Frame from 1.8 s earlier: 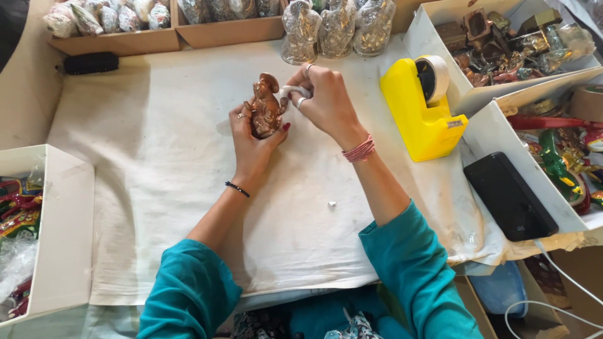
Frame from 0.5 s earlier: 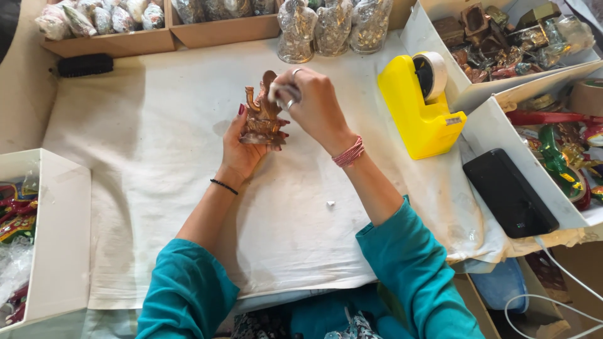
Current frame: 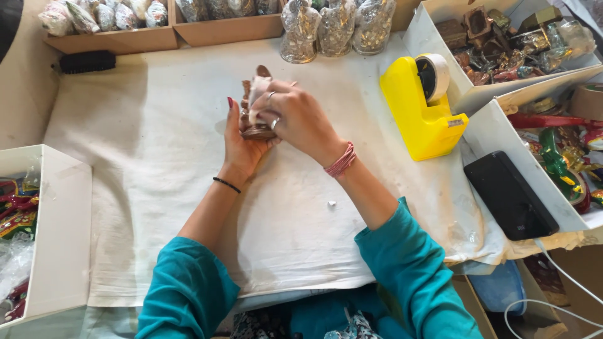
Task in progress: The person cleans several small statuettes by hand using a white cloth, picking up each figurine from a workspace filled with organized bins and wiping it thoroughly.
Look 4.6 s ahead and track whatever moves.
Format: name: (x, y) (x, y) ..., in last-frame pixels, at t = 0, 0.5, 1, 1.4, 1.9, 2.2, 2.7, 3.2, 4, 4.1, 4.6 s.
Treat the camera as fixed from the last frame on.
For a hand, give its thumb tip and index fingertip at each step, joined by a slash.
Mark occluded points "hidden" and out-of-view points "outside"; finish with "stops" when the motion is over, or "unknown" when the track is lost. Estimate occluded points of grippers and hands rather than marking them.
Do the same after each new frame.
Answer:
copper-colored deity statuette: (254, 107) (246, 99) (246, 98) (247, 102) (240, 111) (248, 109) (248, 113) (270, 124) (272, 124) (266, 122) (263, 118)
small white cleaning cloth: (260, 94) (243, 114) (248, 119) (255, 112) (278, 104) (258, 98) (251, 100) (275, 107) (275, 110) (270, 109) (275, 111)
left hand: (229, 100)/(265, 99) (227, 107)/(248, 98) (230, 109)/(247, 102) (233, 106)/(251, 96) (223, 102)/(247, 96) (233, 104)/(251, 96) (231, 105)/(255, 95) (249, 111)/(273, 109) (252, 112)/(272, 106) (249, 107)/(273, 102) (255, 110)/(265, 104)
right hand: (261, 114)/(256, 111) (270, 123)/(253, 123) (274, 126)/(259, 129) (279, 121)/(263, 121) (290, 110)/(287, 104) (276, 105)/(266, 101) (257, 133)/(249, 121) (274, 161)/(270, 117) (268, 167)/(271, 117) (267, 172)/(268, 121) (268, 164)/(275, 114)

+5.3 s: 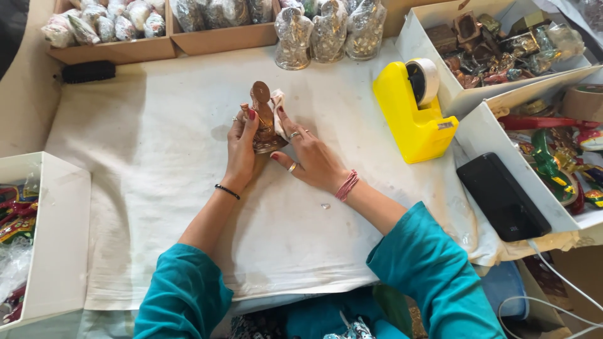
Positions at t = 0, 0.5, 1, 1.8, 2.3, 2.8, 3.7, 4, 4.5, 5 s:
copper-colored deity statuette: (264, 121) (253, 120) (254, 120) (254, 116) (254, 117) (257, 119) (242, 125) (245, 126) (252, 130) (255, 131)
small white cleaning cloth: (278, 105) (271, 120) (280, 132) (274, 127) (278, 131) (283, 125) (259, 147) (264, 143) (295, 118) (278, 128)
left hand: (250, 114)/(260, 109) (240, 113)/(248, 103) (236, 114)/(247, 103) (256, 119)/(246, 101) (254, 118)/(247, 106) (254, 117)/(251, 114) (249, 119)/(245, 114) (246, 118)/(246, 113) (247, 118)/(247, 116) (258, 120)/(256, 115)
right hand: (273, 157)/(283, 110) (269, 176)/(272, 129) (274, 162)/(286, 130) (278, 162)/(264, 141) (281, 158)/(274, 137) (288, 148)/(282, 133) (277, 167)/(267, 163) (282, 168)/(262, 163) (301, 128)/(306, 114) (282, 153)/(271, 139)

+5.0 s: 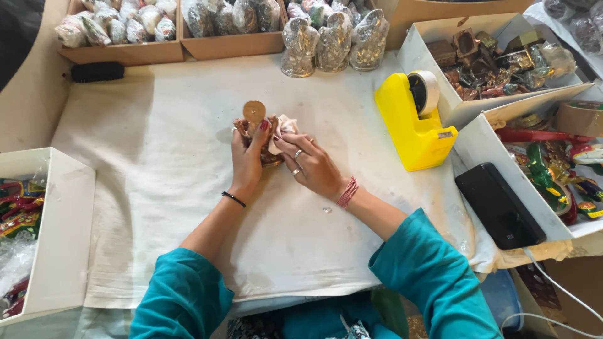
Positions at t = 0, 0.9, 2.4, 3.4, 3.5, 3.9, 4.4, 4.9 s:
small white cleaning cloth: (283, 131) (287, 135) (280, 127) (289, 143) (276, 136) (279, 134) (287, 141) (288, 138)
left hand: (263, 123)/(260, 118) (269, 122)/(274, 118) (271, 128)/(255, 115) (282, 134)/(262, 123) (268, 127)/(251, 120) (272, 128)/(256, 119) (280, 132)/(261, 120) (282, 136)/(266, 117)
right hand: (286, 156)/(276, 141) (298, 136)/(293, 122) (287, 151)/(279, 132) (291, 150)/(286, 141) (286, 152)/(281, 138) (287, 147)/(284, 138) (292, 146)/(286, 137) (291, 140)/(286, 139)

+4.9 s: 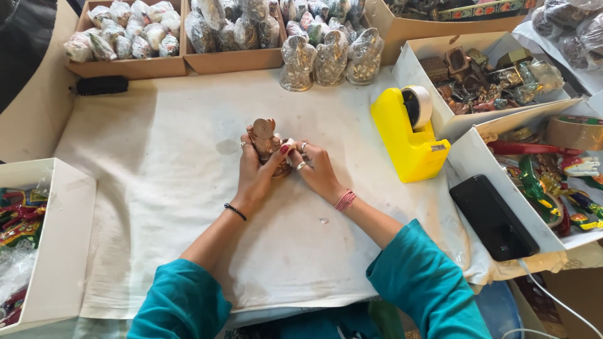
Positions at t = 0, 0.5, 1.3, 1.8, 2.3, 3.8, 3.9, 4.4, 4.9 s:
copper-colored deity statuette: (269, 147) (271, 146) (262, 147) (263, 146) (277, 161) (280, 158) (282, 159) (278, 161) (280, 168)
small white cleaning cloth: (289, 149) (285, 141) (274, 151) (273, 155) (286, 144) (300, 134) (303, 121) (285, 135) (287, 130)
left hand: (283, 146)/(268, 128) (275, 142)/(263, 117) (254, 136)/(261, 121) (245, 134)/(268, 127) (260, 138)/(279, 130) (257, 135)/(284, 130) (257, 135)/(284, 129) (260, 137)/(286, 131) (270, 142)/(289, 143)
right hand: (291, 151)/(287, 150) (290, 152)/(290, 139) (284, 170)/(273, 158) (278, 176)/(265, 165) (292, 153)/(291, 144) (311, 142)/(308, 134) (313, 134)/(312, 122) (290, 153)/(285, 130) (286, 157)/(276, 145)

